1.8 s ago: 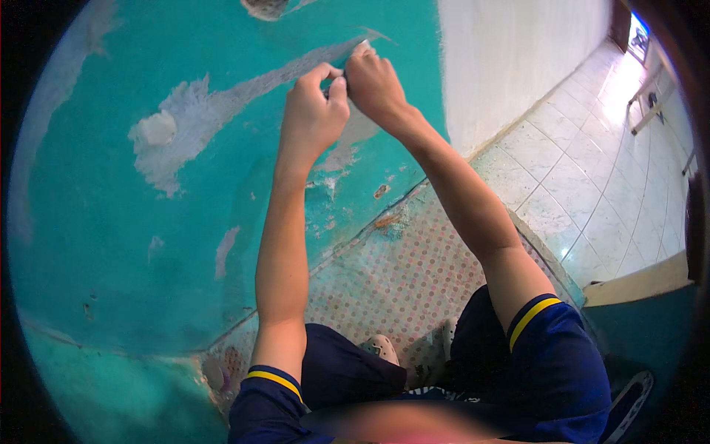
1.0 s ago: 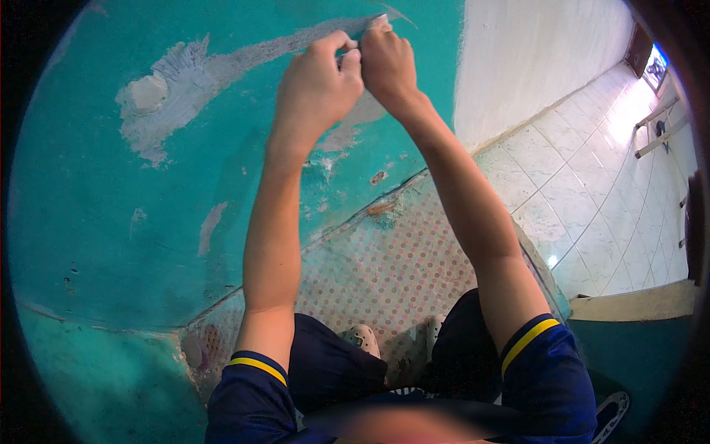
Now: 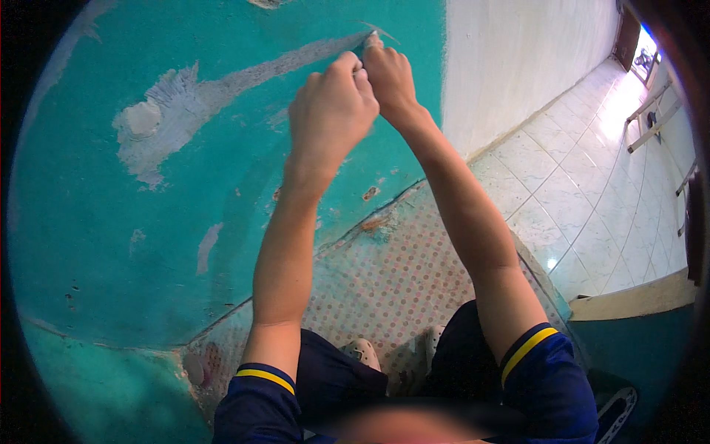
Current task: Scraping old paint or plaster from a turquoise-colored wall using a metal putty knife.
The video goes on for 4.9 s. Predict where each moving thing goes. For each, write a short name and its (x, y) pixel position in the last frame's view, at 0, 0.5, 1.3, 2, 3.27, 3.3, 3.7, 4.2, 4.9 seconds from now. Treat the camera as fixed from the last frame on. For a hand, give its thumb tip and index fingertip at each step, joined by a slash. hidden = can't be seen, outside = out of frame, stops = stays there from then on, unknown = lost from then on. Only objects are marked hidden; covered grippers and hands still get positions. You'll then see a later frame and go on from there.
metal putty knife with dark handle: (363, 63) (364, 59) (356, 61) (272, 84) (263, 165) (271, 164) (282, 154) (296, 160) (294, 161)
left hand: (356, 72)/(350, 73) (360, 64)/(356, 64) (355, 70)/(348, 71) (258, 95)/(258, 88) (258, 189)/(258, 161) (268, 190)/(267, 163) (281, 174)/(280, 153) (291, 182)/(287, 164) (284, 181)/(281, 165)
right hand: (359, 66)/(379, 41) (358, 61)/(377, 48) (358, 66)/(371, 54) (285, 86)/(302, 53) (256, 150)/(279, 126) (264, 151)/(286, 128) (282, 149)/(300, 116) (293, 155)/(312, 122) (326, 137)/(323, 136)

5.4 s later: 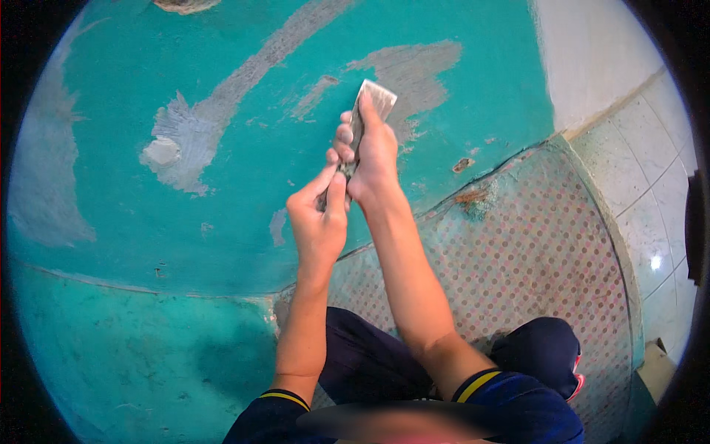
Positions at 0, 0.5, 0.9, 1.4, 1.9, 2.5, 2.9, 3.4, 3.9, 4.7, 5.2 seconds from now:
metal putty knife with dark handle: (355, 150) (372, 155) (364, 156) (373, 152) (372, 143) (372, 144) (363, 158) (380, 144) (371, 158) (375, 147) (373, 155)
left hand: (339, 175)/(336, 153) (364, 179)/(362, 153) (358, 174)/(355, 152) (363, 178)/(358, 153) (363, 167)/(358, 142) (366, 167)/(359, 142) (358, 179)/(352, 155) (366, 175)/(363, 142) (365, 186)/(362, 152) (371, 172)/(362, 141) (365, 182)/(359, 156)
right hand: (368, 95)/(348, 116) (381, 96)/(368, 116) (372, 100)/(360, 121) (378, 94)/(372, 113) (379, 89)/(369, 110) (381, 83)/(373, 102) (369, 101)/(363, 118) (387, 82)/(376, 101) (378, 95)/(367, 115) (381, 83)/(374, 102) (378, 92)/(369, 109)

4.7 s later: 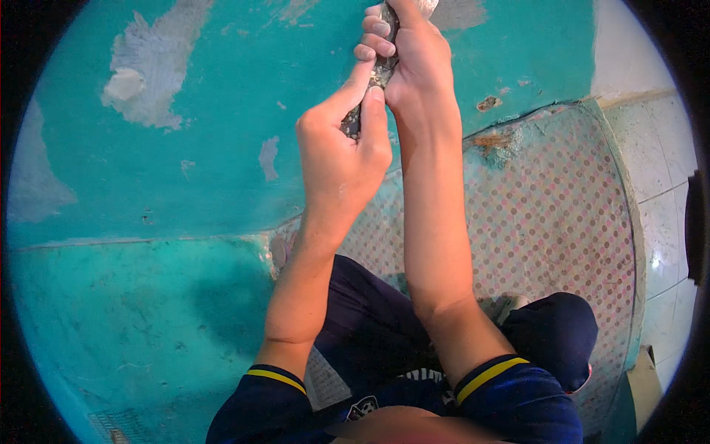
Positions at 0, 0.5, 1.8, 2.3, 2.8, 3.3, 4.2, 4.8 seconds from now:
metal putty knife with dark handle: (383, 64) (379, 75) (375, 74) (389, 61) (383, 76) (395, 61) (374, 66) (372, 79)
left hand: (376, 95)/(366, 57) (368, 106)/(361, 75) (368, 105)/(359, 73) (375, 98)/(365, 65) (376, 108)/(369, 78) (382, 92)/(377, 62) (359, 104)/(357, 67) (362, 114)/(357, 80)
right hand: outside/(383, 12) (389, 2)/(376, 22) (380, 6)/(372, 28) outside/(386, 15) (387, 9)/(378, 31) outside/(390, 14) outside/(376, 18) (386, 3)/(377, 25)

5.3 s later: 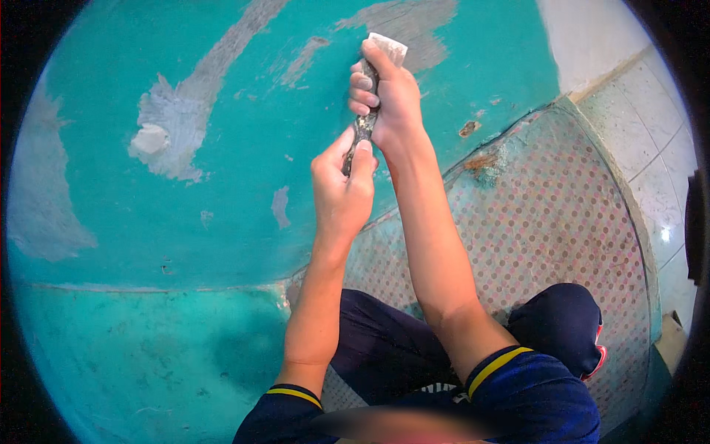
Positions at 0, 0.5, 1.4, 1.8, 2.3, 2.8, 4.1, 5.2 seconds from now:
metal putty knife with dark handle: (367, 110) (360, 125) (370, 112) (369, 115) (357, 120) (362, 123) (357, 125) (351, 123)
left hand: (363, 146)/(369, 129) (358, 155)/(367, 141) (366, 145)/(369, 128) (367, 145)/(367, 126) (358, 148)/(359, 132) (367, 149)/(369, 132) (357, 156)/(358, 138) (353, 146)/(357, 134)
right hand: (370, 43)/(365, 66) (357, 61)/(354, 83) (367, 48)/(364, 68) (367, 47)/(363, 67) (351, 57)/(350, 77) (360, 57)/(354, 80) (356, 61)/(352, 85) (345, 60)/(343, 82)

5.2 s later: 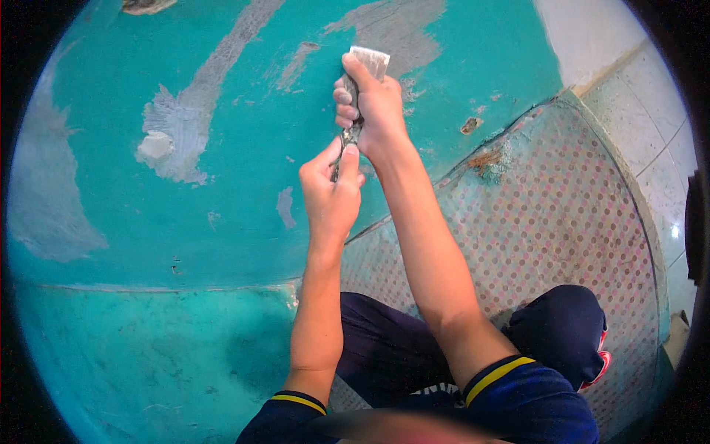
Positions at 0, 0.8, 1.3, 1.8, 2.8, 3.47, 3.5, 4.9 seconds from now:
metal putty knife with dark handle: (355, 119) (366, 106) (366, 112) (352, 119) (354, 124) (357, 119) (359, 115) (403, 120)
left hand: (356, 142)/(362, 130) (363, 137)/(365, 117) (364, 143)/(365, 122) (352, 147)/(353, 131) (354, 148)/(357, 139) (359, 142)/(362, 129) (358, 138)/(361, 127) (404, 104)/(422, 118)
right hand: (346, 56)/(345, 78) (359, 45)/(357, 69) (361, 48)/(358, 73) (348, 53)/(347, 77) (349, 60)/(347, 83) (351, 55)/(350, 74) (351, 52)/(350, 71) (443, 54)/(437, 37)

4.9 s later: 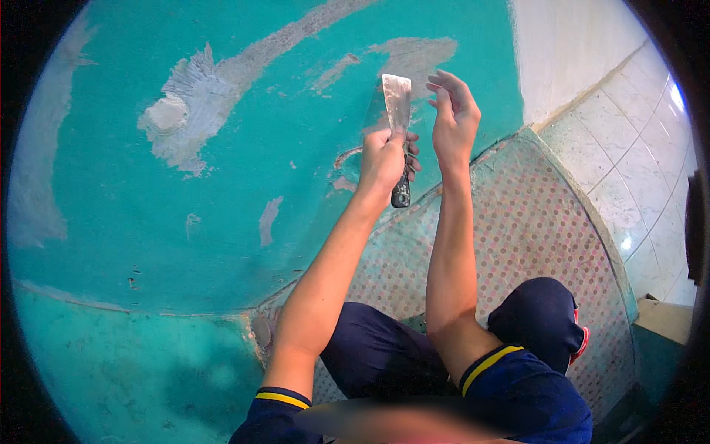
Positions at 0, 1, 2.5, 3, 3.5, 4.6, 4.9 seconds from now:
metal putty knife with dark handle: (398, 140) (344, 128) (336, 130) (356, 121) (359, 113) (361, 123) (363, 125)
left hand: (402, 126)/(414, 140) (348, 146)/(339, 122) (335, 145)/(325, 125) (354, 138)/(348, 116) (359, 131)/(352, 112) (365, 140)/(359, 119) (364, 144)/(357, 126)
right hand: (440, 88)/(436, 74) (359, 101)/(361, 68) (352, 103)/(365, 74) (366, 94)/(379, 65) (371, 87)/(385, 56) (373, 101)/(383, 78) (375, 106)/(384, 80)

